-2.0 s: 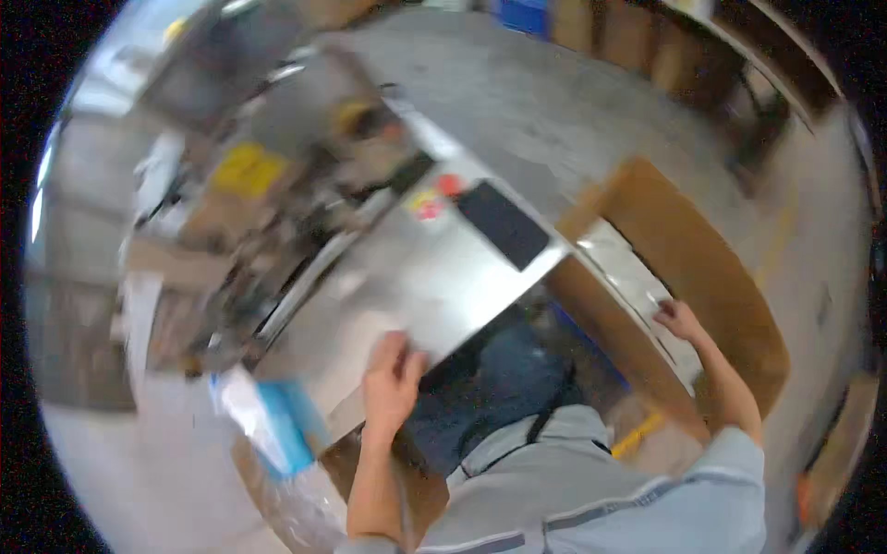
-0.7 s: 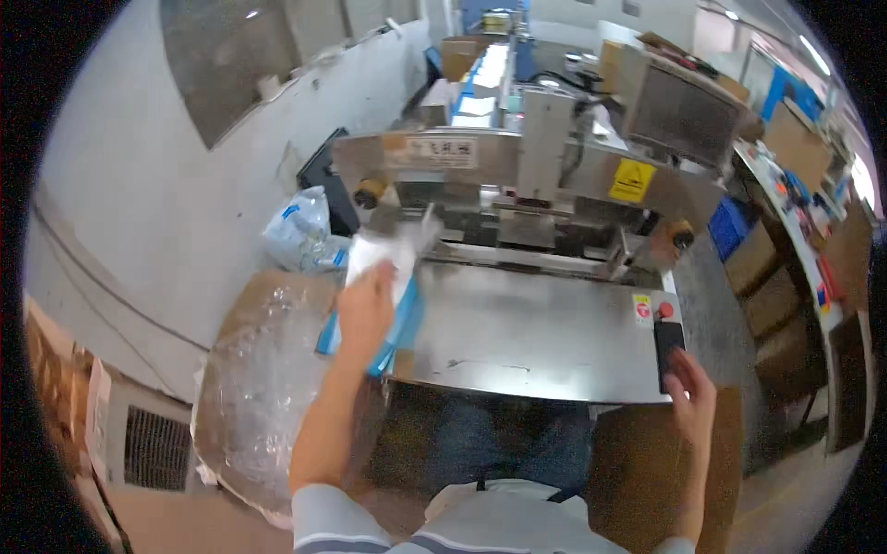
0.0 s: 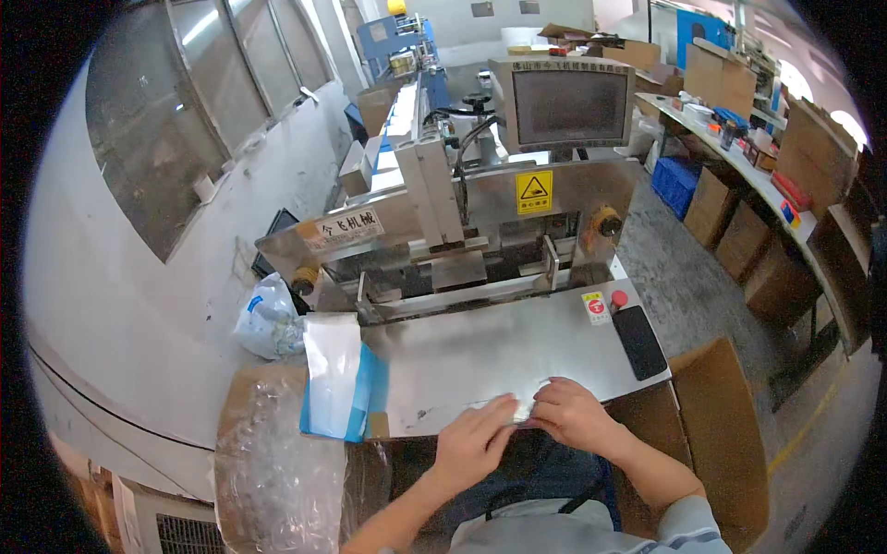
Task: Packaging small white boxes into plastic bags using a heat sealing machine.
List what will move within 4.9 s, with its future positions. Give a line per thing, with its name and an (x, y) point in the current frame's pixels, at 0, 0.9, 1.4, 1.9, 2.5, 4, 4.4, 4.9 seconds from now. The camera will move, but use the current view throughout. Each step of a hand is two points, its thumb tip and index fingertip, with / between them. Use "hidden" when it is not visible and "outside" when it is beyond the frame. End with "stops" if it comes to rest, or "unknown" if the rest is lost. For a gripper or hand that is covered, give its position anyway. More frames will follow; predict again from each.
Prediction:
clear plastic bag: (521, 406) (470, 343) (466, 325) (467, 323) (469, 316) hidden hidden hidden
small white box: hidden hidden hidden hidden hidden (467, 323) (538, 375) (719, 406)
left hand: (517, 428)/(512, 401) (450, 318)/(448, 322) (460, 290)/(444, 278) (497, 386)/(470, 365) (482, 384)/(452, 366) (469, 333)/(446, 324) (533, 396)/(525, 372) (490, 308)/(474, 310)
right hand: (539, 423)/(543, 415) (504, 312)/(507, 313) (477, 299)/(478, 279) (472, 300)/(476, 276) (469, 278)/(477, 267) (503, 329)/(503, 316) (550, 359)/(553, 346) (725, 423)/(756, 392)

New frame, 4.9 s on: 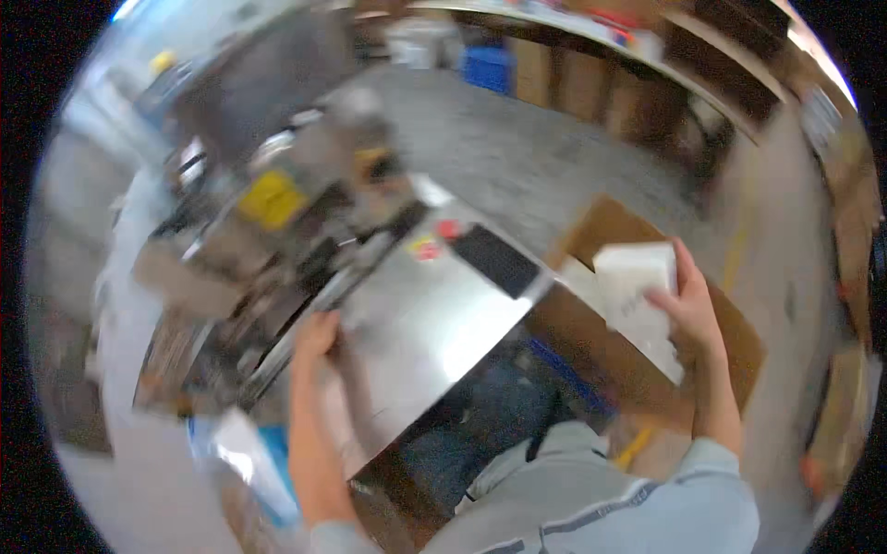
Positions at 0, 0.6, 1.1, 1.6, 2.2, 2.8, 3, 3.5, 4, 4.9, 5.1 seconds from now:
small white box: (636, 281) (679, 374) (676, 375) hidden hidden hidden hidden hidden hidden hidden hidden
clear plastic bag: hidden hidden hidden hidden (266, 452) (316, 443) (398, 436) (427, 440) (431, 440) (329, 322) (332, 345)
left hand: (343, 313)/(335, 321) (393, 362)/(372, 345) (396, 366)/(377, 349) (292, 525)/(300, 500) (250, 456)/(243, 459) (301, 449)/(300, 438) (390, 448)/(389, 436) (416, 442)/(396, 423) (414, 447)/(413, 444) (293, 320)/(296, 318) (293, 325)/(288, 320)
right hand: (653, 299)/(674, 244) (687, 373)/(698, 367) (642, 378)/(644, 370) (631, 315)/(627, 310) (601, 239)/(596, 223) (454, 361)/(431, 320) (407, 419)/(405, 407) (436, 429)/(435, 417) (460, 433)/(458, 424) (324, 276)/(327, 273) (314, 314)/(309, 299)

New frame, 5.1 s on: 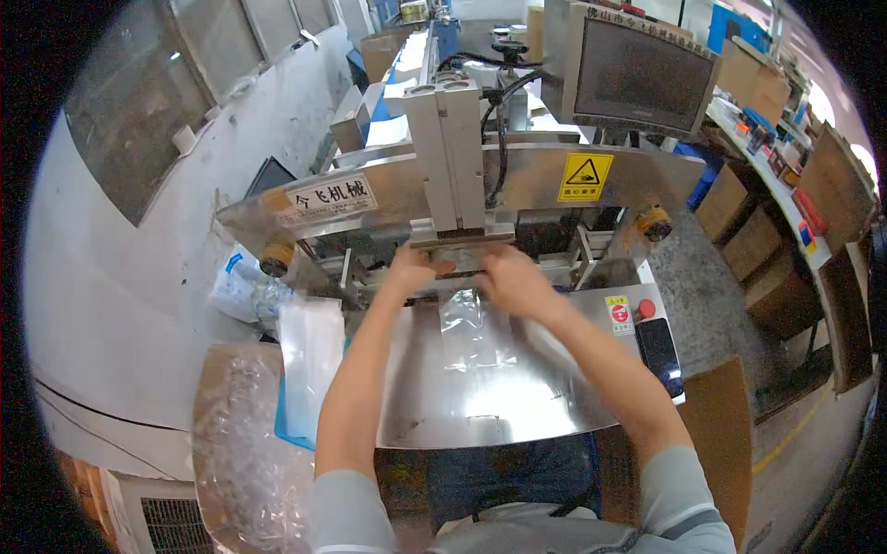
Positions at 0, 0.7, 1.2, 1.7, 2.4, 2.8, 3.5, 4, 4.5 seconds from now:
small white box: hidden hidden hidden (473, 314) (464, 312) (495, 330) (614, 411) (685, 423) (632, 411)
left hand: (453, 271)/(447, 261) (503, 398)/(477, 369) (489, 392)/(453, 364) (476, 391)/(427, 365) (449, 328)/(420, 311) (458, 355)/(463, 347) (519, 340)/(513, 325) (444, 293)/(437, 293) (346, 356)/(340, 344)
right hand: (483, 279)/(486, 262) (483, 285)/(484, 255) (481, 262)/(485, 243) (495, 276)/(501, 253) (503, 325)/(517, 305) (520, 364)/(529, 313) (644, 423)/(643, 398) (699, 433)/(695, 439) (627, 430)/(626, 442)

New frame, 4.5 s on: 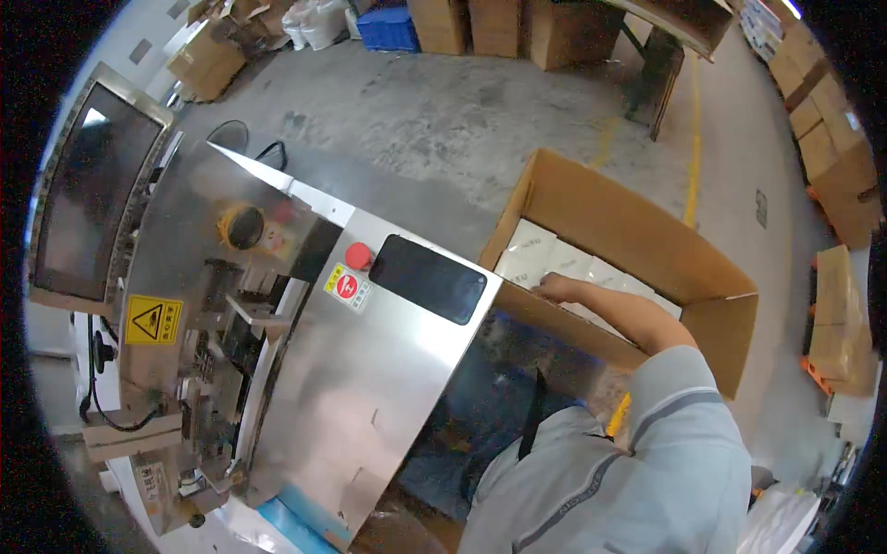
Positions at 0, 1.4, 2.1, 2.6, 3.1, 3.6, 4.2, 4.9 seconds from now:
clear plastic bag: hidden (374, 520) (387, 482) (355, 471) (278, 396) (287, 405) (284, 400) hidden
left hand: (265, 535)/(263, 522) (369, 539)/(366, 525) (402, 505)/(394, 496) (343, 491)/(344, 484) (245, 396)/(248, 397) (336, 434)/(305, 430) (355, 447)/(321, 451) unknown
right hand: (536, 291)/(548, 299) (377, 503)/(365, 490) (423, 482)/(418, 470) (370, 450)/(368, 438) (257, 350)/(263, 341) (267, 384)/(244, 369) (257, 389)/(234, 359) (238, 384)/(230, 355)

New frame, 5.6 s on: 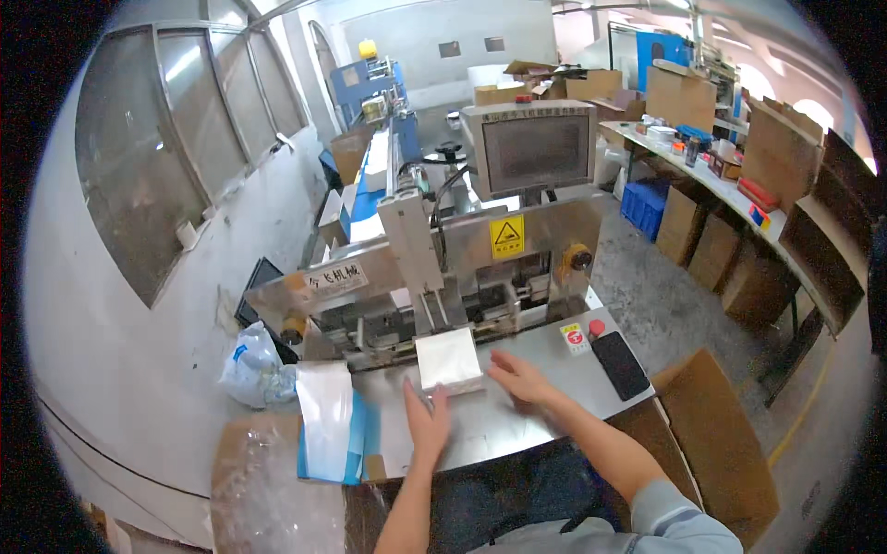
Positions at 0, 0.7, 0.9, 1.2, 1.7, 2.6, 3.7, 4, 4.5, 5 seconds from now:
small white box: hidden hidden hidden hidden hidden (630, 431) (641, 419) (639, 415) (643, 423) (654, 407)
small white box: (448, 360) (486, 399) (493, 412) (542, 412) (707, 383) (664, 399) (673, 398) (673, 398) (673, 398) (670, 406)
left hand: (450, 393)/(414, 379) (465, 411)/(465, 401) (479, 416)/(466, 397) (512, 407)/(501, 371) (465, 345)/(452, 348) (310, 421)/(309, 419) (397, 418)/(366, 401) (462, 407)/(445, 380) (484, 411)/(472, 389) (483, 412)/(472, 390)
right hand: (496, 370)/(499, 352) (519, 421)/(515, 376) (522, 457)/(511, 420) (560, 421)/(550, 407) (711, 399)/(710, 402) (656, 420)/(650, 430) (631, 433)/(626, 441) (629, 437)/(630, 445) (630, 436)/(625, 429) (658, 429)/(656, 442)

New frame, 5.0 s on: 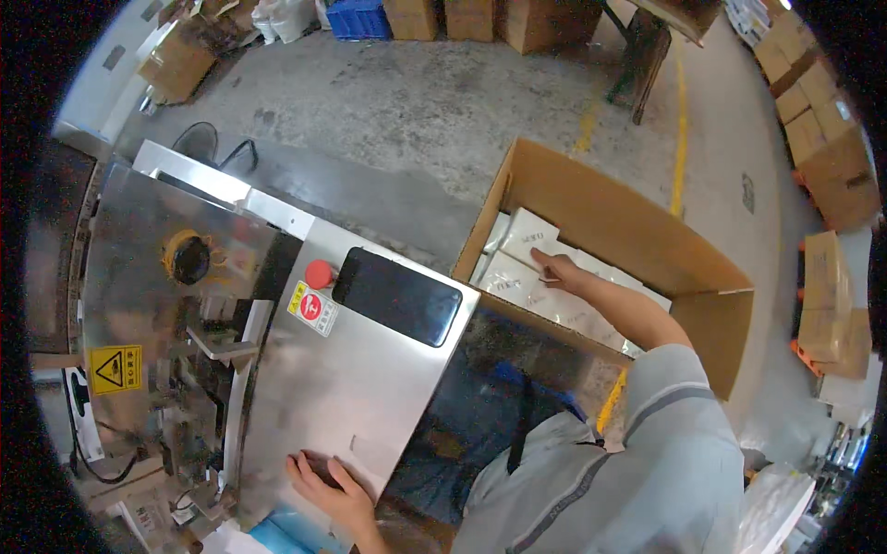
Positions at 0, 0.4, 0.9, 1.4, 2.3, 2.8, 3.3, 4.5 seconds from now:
small white box: (529, 238) (524, 232) (507, 238) (527, 230) hidden hidden hidden hidden
clear plastic bag: hidden hidden hidden hidden (279, 546) (281, 553) (387, 541) (282, 451)
left hand: (333, 465)/(304, 456) (334, 464)/(306, 455) (335, 465)/(305, 457) (337, 462)/(307, 454) (269, 553)/outside outside (385, 537)/(381, 528) (233, 437)/(238, 431)
right hand: (534, 253)/(543, 262) (534, 251)/(543, 230) (522, 236)/(521, 223) (530, 240)/(524, 253) (529, 212)/(513, 203) (343, 509)/(272, 478) (362, 531)/(354, 528) (247, 399)/(251, 387)

